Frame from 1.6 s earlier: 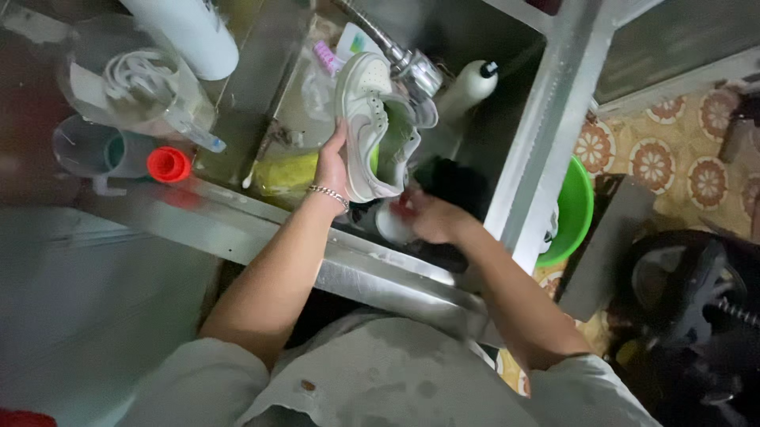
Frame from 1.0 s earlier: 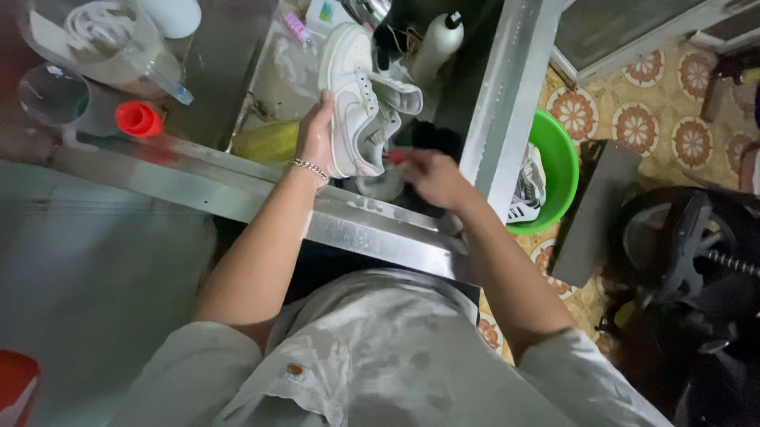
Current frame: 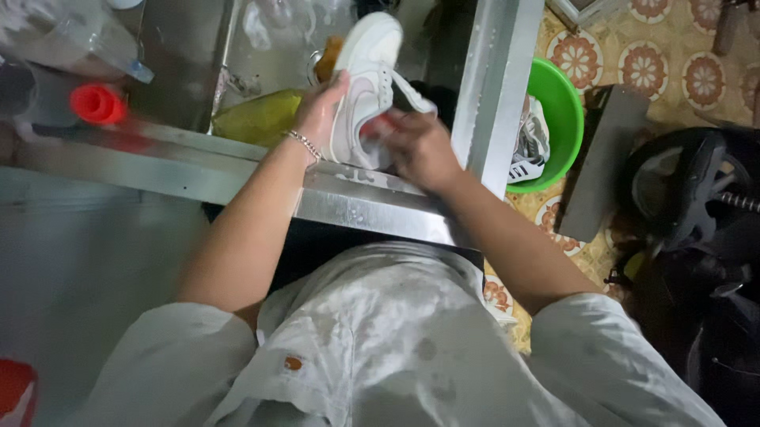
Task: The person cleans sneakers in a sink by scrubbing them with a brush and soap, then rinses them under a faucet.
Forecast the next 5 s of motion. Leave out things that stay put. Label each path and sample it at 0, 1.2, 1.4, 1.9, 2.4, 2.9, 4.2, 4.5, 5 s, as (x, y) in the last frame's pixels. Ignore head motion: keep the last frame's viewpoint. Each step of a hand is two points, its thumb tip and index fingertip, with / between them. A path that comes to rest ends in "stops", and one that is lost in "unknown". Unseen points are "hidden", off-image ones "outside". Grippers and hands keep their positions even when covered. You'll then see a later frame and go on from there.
white sneaker with green insole: (363, 93) (371, 98) (367, 92) (360, 90) (365, 86) (367, 88) (314, 45) (310, 44) (362, 90)
red scrub brush: (378, 127) (371, 143) (399, 106) (402, 101) (376, 128) (378, 134) (378, 117) (408, 82) (412, 83)
left hand: (351, 72)/(364, 86) (353, 75)/(353, 106) (350, 71)/(363, 77) (337, 68)/(354, 66) (337, 68)/(356, 75) (348, 72)/(360, 77) (284, 49)/(296, 77) (277, 50)/(292, 65) (329, 74)/(368, 87)
right hand: (388, 136)/(367, 128) (375, 166)/(359, 150) (408, 128)/(389, 119) (409, 120)/(400, 100) (403, 152)/(374, 134) (389, 159)/(381, 163) (372, 125)/(373, 128) (409, 84)/(411, 51) (370, 102)/(403, 59)

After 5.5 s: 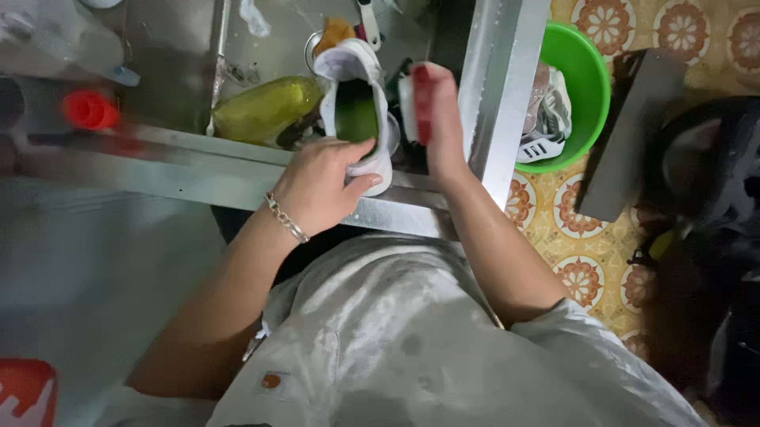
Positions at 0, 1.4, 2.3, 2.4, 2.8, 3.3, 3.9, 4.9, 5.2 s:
white sneaker with green insole: (356, 114) (350, 116) (340, 115) (327, 91) (333, 105) (328, 94) (317, 105) (291, 139) (319, 144)
red scrub brush: (417, 106) (384, 112) (369, 100) (334, 157) (347, 131) (331, 173) (340, 167) (392, 110) (402, 99)
left hand: (380, 183)/(376, 144) (368, 176)/(362, 151) (352, 177)/(348, 143) (344, 179)/(349, 162) (354, 183)/(353, 154) (354, 172)/(351, 137) (350, 174)/(337, 125) (390, 166)/(357, 163) (357, 198)/(376, 171)
right hand: (450, 83)/(417, 72) (401, 80)/(408, 109) (381, 69)/(393, 93) (335, 118)/(353, 142) (354, 97)/(367, 119) (336, 131)/(351, 157) (344, 128)/(357, 153) (353, 125)/(359, 116) (397, 122)/(407, 71)

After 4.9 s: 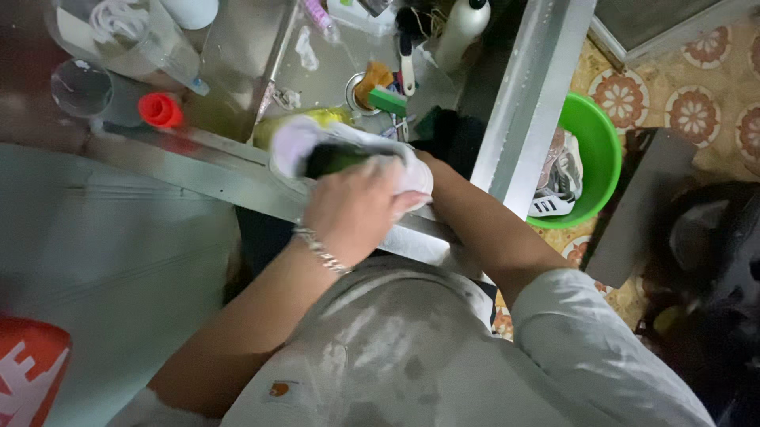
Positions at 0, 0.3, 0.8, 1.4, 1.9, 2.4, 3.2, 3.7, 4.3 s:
white sneaker with green insole: (338, 157) (357, 166) (374, 152) (375, 177) (384, 177) (379, 179) (377, 179) (386, 176) (384, 177)
red scrub brush: (424, 147) (434, 138) (466, 164) (397, 169) (438, 149) (412, 165) (403, 177) (445, 144) (444, 135)
left hand: (423, 193)/(392, 187) (384, 219)/(405, 198) (394, 191)/(391, 178) (401, 184)/(407, 173) (413, 180)/(418, 162) (403, 190)/(410, 174) (410, 191)/(419, 174) (405, 192)/(424, 168) (408, 193)/(425, 173)
right hand: (384, 155)/(391, 148) (427, 157)/(443, 114) (507, 156)/(486, 154) (420, 140)/(424, 163) (473, 138)/(464, 152) (442, 147)/(440, 164) (439, 155)/(433, 174) (479, 126)/(475, 144) (474, 116)/(473, 133)

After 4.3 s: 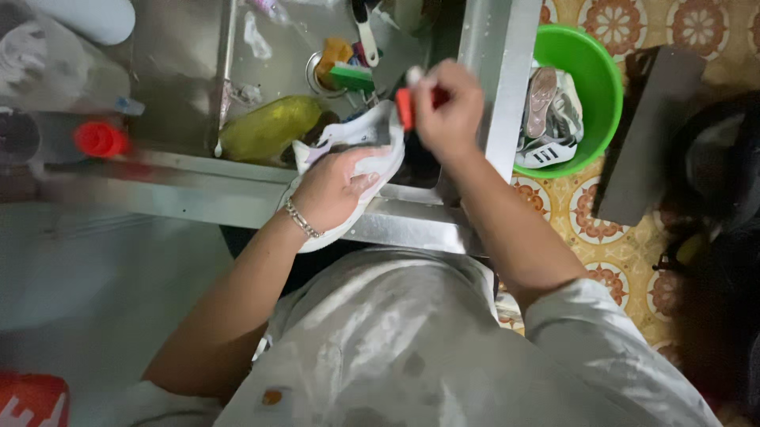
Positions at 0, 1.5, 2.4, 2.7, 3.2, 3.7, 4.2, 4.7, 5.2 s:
white sneaker with green insole: (347, 166) (344, 167) (321, 177) (260, 117) (242, 40) (238, 59) (252, 56) (231, 54) (240, 47)
red scrub brush: (404, 108) (384, 135) (406, 134) (364, 113) (385, 34) stops
black handled brush: hidden hidden hidden hidden hidden hidden (400, 86) (422, 85) (364, 125)
left hand: (376, 178)/(391, 154) (366, 187)/(389, 164) (298, 190)/(210, 166) (206, 114)/(241, 99) (284, 56)/(191, 22) (186, 50)/(232, 43) (209, 42)/(243, 28) (164, 50)/(211, 12) (179, 46)/(212, 20)
right hand: (426, 82)/(429, 102) (379, 98)/(381, 114) (376, 177)/(374, 155) (312, 142)/(318, 122) (378, 103)/(383, 105) (385, 112)/(397, 106) (392, 97)/(402, 63) (474, 43)/(430, 61) (359, 142)/(379, 155)

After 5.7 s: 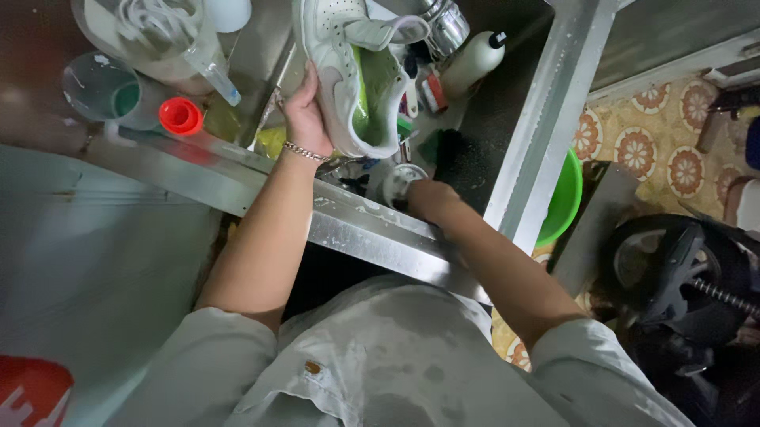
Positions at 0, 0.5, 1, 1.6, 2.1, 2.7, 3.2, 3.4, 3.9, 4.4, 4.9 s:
white sneaker with green insole: (353, 74) (388, 114) (400, 136) (404, 140) (401, 138) (406, 141) (404, 148) (404, 146) (405, 146) (405, 142) (398, 132)
black handled brush: (401, 199) (412, 169) (435, 152) (445, 153) (407, 186) (394, 179) (428, 151) (399, 176) (404, 167) (405, 171) (404, 178)
left hand: (309, 57)/(337, 40) (368, 91)/(376, 107) (392, 104)/(385, 99) (399, 107)/(390, 101) (394, 113)/(398, 104) (401, 114)/(416, 125) (403, 117)/(418, 124) (403, 115)/(417, 131) (404, 115)/(419, 121) (400, 114)/(416, 115) (390, 105)/(365, 131)
right hand: (417, 210)/(419, 203) (445, 191)/(448, 190) (459, 169)/(456, 169) (462, 166)/(458, 157) (424, 200)/(422, 197) (429, 181)/(404, 175) (454, 138)/(437, 142) (429, 171)/(410, 169) (449, 171)/(417, 159) (423, 167)/(450, 165) (440, 203)/(445, 197)

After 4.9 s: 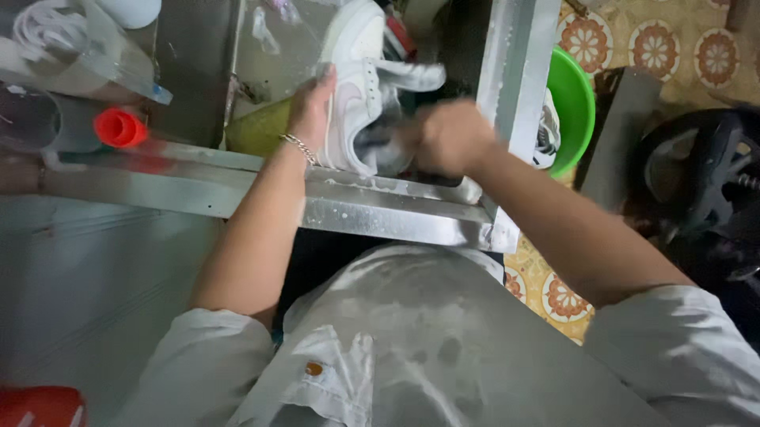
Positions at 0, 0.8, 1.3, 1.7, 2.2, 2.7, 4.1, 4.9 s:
white sneaker with green insole: (354, 90) (355, 92) (346, 83) (336, 75) (342, 89) (357, 91) (343, 79) (367, 95)
black handled brush: (378, 139) (399, 97) (375, 153) (376, 102) (384, 100) (375, 152) (365, 146) (431, 111)
left hand: (337, 61)/(319, 97) (333, 68)/(346, 72) (317, 66)/(319, 99) (310, 62)/(323, 71) (317, 57)/(334, 58) (331, 64)/(345, 74) (313, 60)/(322, 94) (344, 65)/(344, 89)
right hand: (421, 156)/(426, 148) (420, 114)/(411, 97) (396, 175)/(388, 161) (379, 104)/(380, 126) (427, 126)/(391, 93) (399, 174)/(378, 157) (372, 142)/(373, 164) (443, 130)/(429, 115)

